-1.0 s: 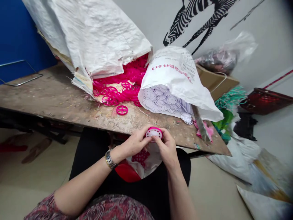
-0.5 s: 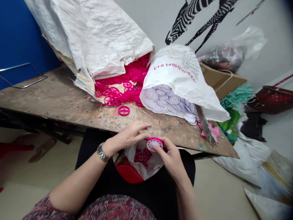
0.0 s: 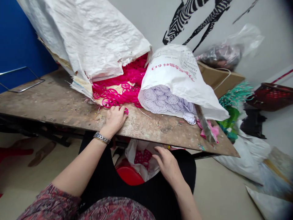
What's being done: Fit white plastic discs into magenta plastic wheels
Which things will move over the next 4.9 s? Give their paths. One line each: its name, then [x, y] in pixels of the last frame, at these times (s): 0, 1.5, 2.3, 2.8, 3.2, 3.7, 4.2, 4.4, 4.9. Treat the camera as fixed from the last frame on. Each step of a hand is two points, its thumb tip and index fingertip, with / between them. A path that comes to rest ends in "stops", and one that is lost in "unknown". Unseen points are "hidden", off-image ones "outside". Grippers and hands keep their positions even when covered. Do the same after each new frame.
magenta plastic wheel: [125, 111] [152, 123] [152, 124] [151, 124] [152, 123] [155, 128] [157, 132] [158, 134] [158, 137]
white plastic disc: hidden hidden [178, 118] [171, 118] [173, 120] [158, 128] [156, 134] [156, 136] [156, 140]
left hand: [127, 115]/[125, 109] [148, 120]/[147, 120] [147, 121]/[146, 121] [146, 121]/[147, 121] [148, 120]/[147, 122] [153, 125]/[153, 124] [155, 134]/[157, 130] [154, 135]/[158, 132] [156, 135]/[156, 139]
right hand: [155, 154]/[153, 149] [183, 115]/[188, 114] [175, 123]/[179, 120] [177, 123]/[173, 122] [177, 119]/[176, 120] [162, 129]/[159, 126] [159, 133]/[159, 132] [160, 135]/[158, 132] [159, 137]/[157, 137]

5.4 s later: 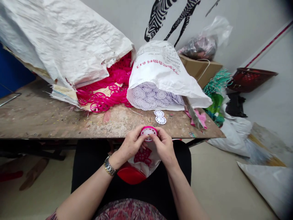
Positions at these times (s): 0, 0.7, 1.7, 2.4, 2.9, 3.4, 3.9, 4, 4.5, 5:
white plastic disc: [149, 134] [151, 139] hidden hidden hidden hidden hidden hidden hidden hidden
white plastic disc: [159, 113] [159, 113] [159, 113] [158, 113] [154, 115] [149, 127] [151, 127] [150, 128] [147, 134] [148, 137]
magenta plastic wheel: hidden hidden [128, 110] [134, 121] [135, 122] [144, 130] [143, 128] [143, 129] [147, 131] [149, 133]
left hand: [148, 134]/[149, 128] [150, 141]/[153, 133] [128, 114]/[127, 115] [132, 119]/[132, 121] [132, 120]/[132, 123] [144, 136]/[146, 137] [141, 129]/[139, 120] [143, 129]/[143, 124] [144, 132]/[148, 129] [148, 136]/[149, 134]
right hand: [150, 133]/[149, 132] [150, 138]/[150, 138] [162, 124]/[159, 123] [156, 113]/[162, 111] [157, 113]/[159, 116] [152, 124]/[152, 126] [154, 125]/[157, 127] [154, 125]/[156, 127] [149, 131]/[149, 127] [151, 134]/[151, 134]

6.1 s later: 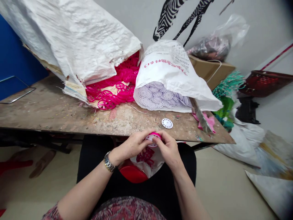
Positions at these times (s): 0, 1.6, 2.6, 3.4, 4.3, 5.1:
white plastic disc: [167, 123] [167, 123] [167, 123] [167, 123] [167, 122] [155, 131]
magenta plastic wheel: hidden [129, 110] [129, 115] [148, 135] [141, 129] [146, 131]
magenta plastic wheel: hidden [123, 98] [123, 100] [130, 118] stops
left hand: [152, 141]/[157, 132] [129, 116]/[131, 109] [130, 120]/[128, 115] [148, 143]/[148, 124] [141, 129]/[140, 123] [149, 133]/[148, 127]
right hand: [154, 137]/[153, 139] [146, 160]/[141, 156] [145, 163]/[139, 160] [153, 132]/[153, 132] [163, 124]/[168, 120] [160, 128]/[160, 128]

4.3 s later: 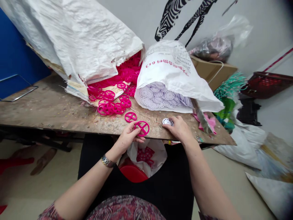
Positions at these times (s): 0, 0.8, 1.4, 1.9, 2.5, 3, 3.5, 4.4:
white plastic disc: [168, 122] [156, 131] [152, 136] [152, 141] [154, 138] [152, 136] [156, 144] hidden
magenta plastic wheel: [141, 128] [146, 131] [152, 134] [153, 137] [154, 136] [152, 135] [156, 143] hidden
magenta plastic wheel: [130, 117] [130, 117] [130, 117] [130, 117] [130, 117] [130, 117] [130, 117] [139, 121]
left hand: [142, 128]/[141, 123] [150, 133]/[148, 126] [151, 137]/[153, 131] [153, 138]/[154, 140] [153, 140]/[154, 133] [152, 140]/[152, 131] [149, 140]/[151, 131] [142, 126]/[140, 111]
right hand: [164, 124]/[169, 120] [161, 128]/[161, 128] [156, 133]/[154, 132] [156, 137]/[155, 139] [156, 137]/[155, 133] [154, 140]/[155, 129] [156, 146]/[156, 137] [157, 119]/[154, 117]

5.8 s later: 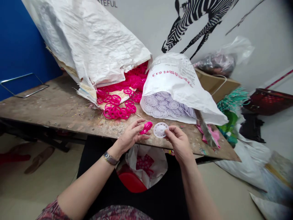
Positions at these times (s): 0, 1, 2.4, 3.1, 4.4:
magenta plastic wheel: [146, 128] [156, 139] [155, 147] [156, 142] hidden
white plastic disc: [161, 130] [154, 142] [155, 148] [155, 144] hidden
left hand: [145, 126]/[146, 121] [152, 136]/[155, 136] [157, 144]/[158, 147] [155, 145]/[157, 139] [135, 112]/[135, 111]
right hand: [164, 129]/[165, 131] [158, 141]/[158, 140] [159, 142]/[158, 145] [157, 146]/[158, 139] [154, 159]/[150, 153]

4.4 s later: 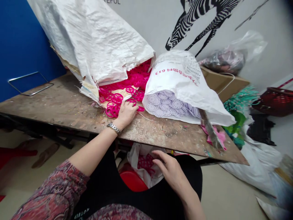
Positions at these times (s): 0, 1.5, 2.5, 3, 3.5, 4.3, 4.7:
magenta plastic wheel: [139, 109] [148, 124] [147, 122] [152, 125] [157, 125] [156, 126] [160, 131]
white plastic disc: hidden [161, 113] [157, 119] [154, 126] [157, 128] [156, 127] [160, 132]
left hand: [137, 110]/[137, 110] [147, 122]/[147, 120] [148, 121]/[147, 119] [155, 126]/[154, 124] [157, 127]/[160, 125] [156, 129]/[158, 123] [159, 134]/[160, 128]
right hand: [155, 159]/[151, 153] [162, 114]/[161, 112] [162, 116]/[162, 120] [160, 122]/[159, 125] [160, 126]/[158, 125] [159, 130]/[158, 124] [161, 132]/[160, 129]

